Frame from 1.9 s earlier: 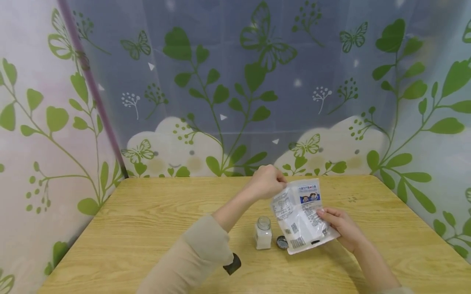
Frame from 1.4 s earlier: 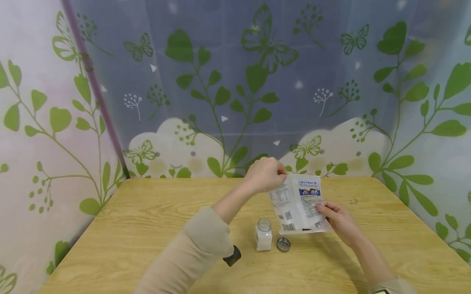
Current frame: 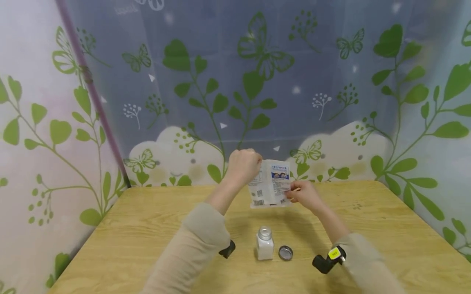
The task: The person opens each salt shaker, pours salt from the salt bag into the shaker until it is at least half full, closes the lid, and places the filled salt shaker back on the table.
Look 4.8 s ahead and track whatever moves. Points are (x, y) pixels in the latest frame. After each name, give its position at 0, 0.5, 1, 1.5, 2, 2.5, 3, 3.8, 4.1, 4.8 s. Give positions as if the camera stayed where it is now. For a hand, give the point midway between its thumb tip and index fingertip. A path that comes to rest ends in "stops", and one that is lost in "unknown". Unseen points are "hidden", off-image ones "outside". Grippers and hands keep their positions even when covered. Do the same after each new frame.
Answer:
left hand: (259, 159) (260, 164) (255, 173) (253, 173) (254, 170) (253, 174) (252, 177) (255, 169) stops
right hand: (284, 191) (282, 189) (280, 194) (281, 194) (281, 188) (282, 190) (283, 191) (283, 183) (283, 183) (285, 179)

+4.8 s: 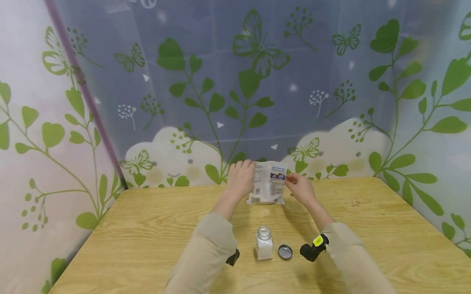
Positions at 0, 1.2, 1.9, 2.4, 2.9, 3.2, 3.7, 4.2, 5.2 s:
round metal shaker lid: (285, 252) (285, 252) (285, 252) (285, 252) (286, 248) (289, 234) (286, 224) (277, 226) (265, 229)
left hand: (252, 169) (245, 187) (255, 221) (262, 233) (265, 235) (266, 238) (265, 239) stops
right hand: (283, 178) (291, 192) (286, 227) (277, 245) (278, 247) (281, 232) (279, 222) (270, 224) (258, 229)

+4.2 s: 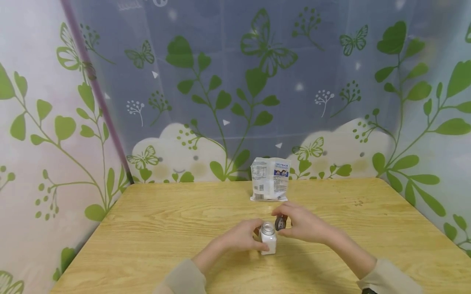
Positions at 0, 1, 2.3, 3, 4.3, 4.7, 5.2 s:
round metal shaker lid: (280, 222) (269, 225) stops
right hand: (274, 220) (262, 224) stops

